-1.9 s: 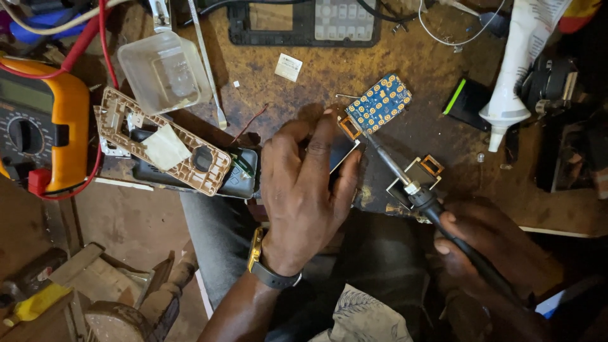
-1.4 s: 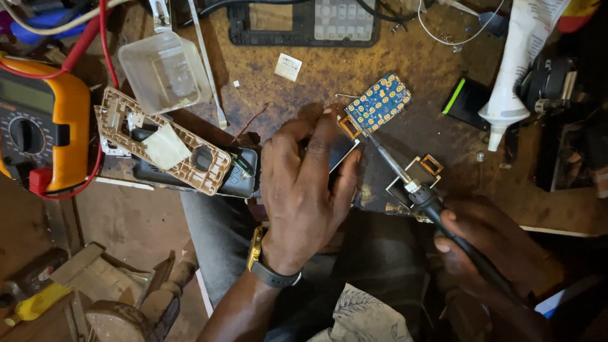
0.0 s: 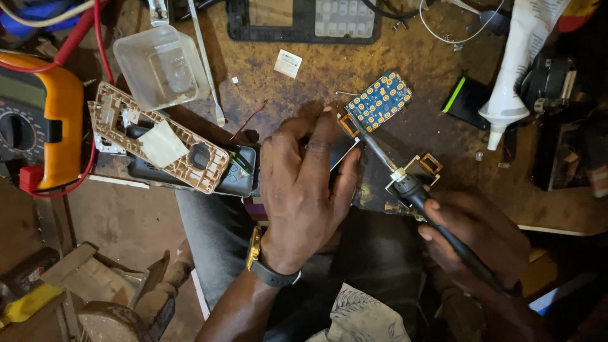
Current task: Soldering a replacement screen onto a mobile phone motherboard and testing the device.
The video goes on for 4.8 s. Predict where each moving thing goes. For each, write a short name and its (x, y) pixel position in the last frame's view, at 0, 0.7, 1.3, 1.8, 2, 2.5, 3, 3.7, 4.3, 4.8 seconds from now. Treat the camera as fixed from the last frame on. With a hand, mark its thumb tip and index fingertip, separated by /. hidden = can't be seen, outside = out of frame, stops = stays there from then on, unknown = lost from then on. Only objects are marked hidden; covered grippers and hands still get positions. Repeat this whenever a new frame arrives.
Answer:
soldering iron: (416, 195) (419, 198) (424, 203) stops
right hand: (422, 230)/(431, 209) (433, 242)/(436, 208) (439, 250)/(440, 215) (441, 252)/(439, 217) (444, 252)/(442, 218) (448, 251)/(445, 215) (442, 252)/(442, 217) (446, 250)/(443, 218) (441, 250)/(440, 219) (447, 255)/(443, 217)

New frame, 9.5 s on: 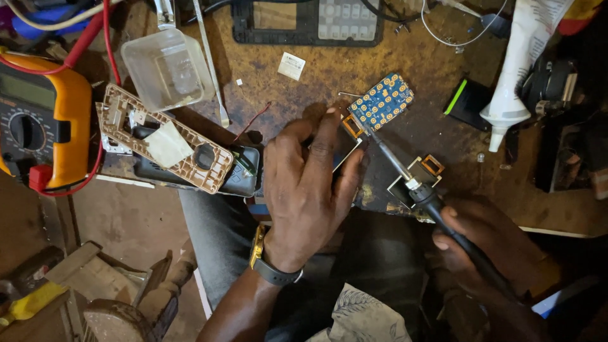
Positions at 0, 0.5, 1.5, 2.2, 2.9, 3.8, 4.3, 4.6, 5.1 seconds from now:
soldering iron: (430, 202) (429, 204) (430, 205) (430, 205) (430, 206) (430, 206) (432, 205) (441, 208) (516, 257)
blue phone motherboard with screen: (381, 103) (381, 104) (381, 104) (381, 104) (380, 104) (379, 104) (377, 105) (376, 108) (392, 130)
left hand: (360, 152)/(334, 111) (358, 153)/(335, 112) (359, 152)/(334, 112) (359, 152)/(333, 112) (359, 152)/(333, 112) (357, 154)/(330, 111) (357, 154)/(331, 114) (354, 154)/(330, 118) (368, 168)/(349, 128)
right hand: (447, 247)/(446, 214) (451, 254)/(446, 214) (450, 252)/(450, 214) (444, 243)/(438, 221) (445, 240)/(443, 229) (449, 247)/(447, 214) (452, 251)/(449, 211) (461, 254)/(461, 212) (547, 293)/(531, 264)

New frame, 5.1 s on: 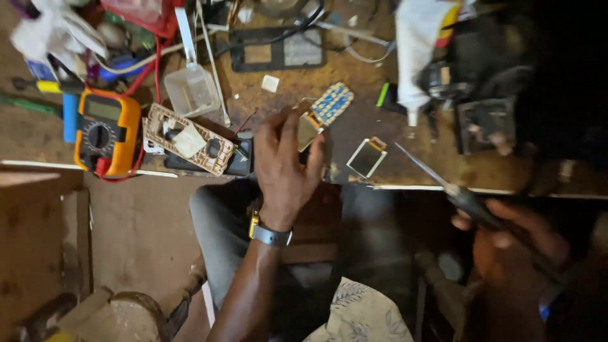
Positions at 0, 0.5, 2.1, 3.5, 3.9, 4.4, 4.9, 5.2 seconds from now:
blue phone motherboard with screen: (331, 105) (339, 95) (331, 106) (323, 93) (281, 124) (271, 172) (280, 174) (280, 175)
left hand: (320, 135)/(301, 109) (314, 124)/(302, 106) (310, 147)/(300, 126) (301, 202)/(311, 191) (276, 175)/(293, 166) (269, 165)/(279, 163) (266, 174)/(281, 165) (265, 175)/(279, 165)
right hand: (501, 229)/(487, 210) outside (596, 278)/(600, 249) (333, 91)/(335, 60) (293, 128)/(286, 109) (270, 198)/(259, 181) (329, 174)/(334, 162) (357, 166)/(366, 150)

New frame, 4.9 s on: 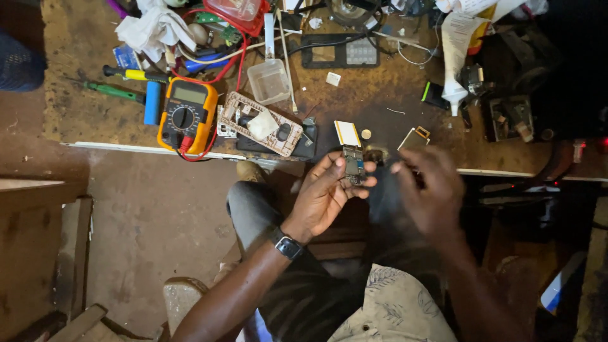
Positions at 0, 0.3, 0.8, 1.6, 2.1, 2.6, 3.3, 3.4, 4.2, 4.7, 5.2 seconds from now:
black and green phone battery: (434, 95) (434, 95) (429, 101) (420, 111) (391, 160) (375, 177) (361, 144) (360, 145) stops
right hand: (396, 165)/(403, 155) (416, 162)/(426, 149) (427, 112)/(422, 90) (420, 112)/(430, 99) (387, 149)/(366, 136) (375, 160)/(353, 144) (361, 149)/(361, 117) (360, 151)/(361, 118) (354, 156)/(356, 131) stops

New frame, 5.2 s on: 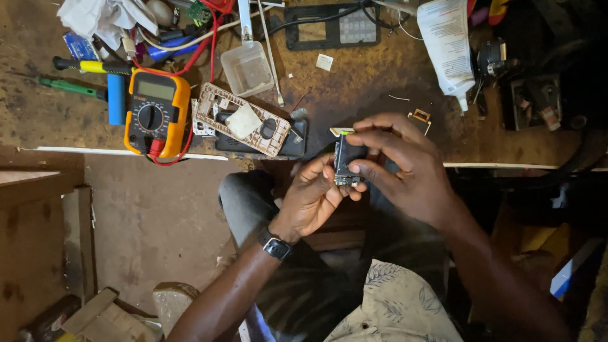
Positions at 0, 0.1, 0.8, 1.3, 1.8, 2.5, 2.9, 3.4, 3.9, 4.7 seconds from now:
blue phone motherboard with screen: (342, 169) (342, 169) (343, 174) (339, 174) (344, 176) (424, 112) (469, 99) (440, 124) (424, 138) (440, 118)
left hand: (329, 170)/(347, 158) (328, 171)/(347, 158) (327, 174)/(339, 156) (327, 172)/(343, 155) (331, 173)/(345, 152) (365, 195)/(376, 177) (389, 206)/(397, 189) (404, 221)/(409, 207) (393, 235)/(398, 220) (359, 234)/(364, 213)
right hand: (347, 164)/(349, 136) (347, 163)/(348, 135) (355, 161)/(350, 153) (348, 192)/(348, 160) (345, 193)/(355, 162) (460, 116)/(455, 127) (513, 99)/(493, 101) (481, 134)/(460, 115) (458, 147)/(438, 130) (477, 124)/(460, 103)

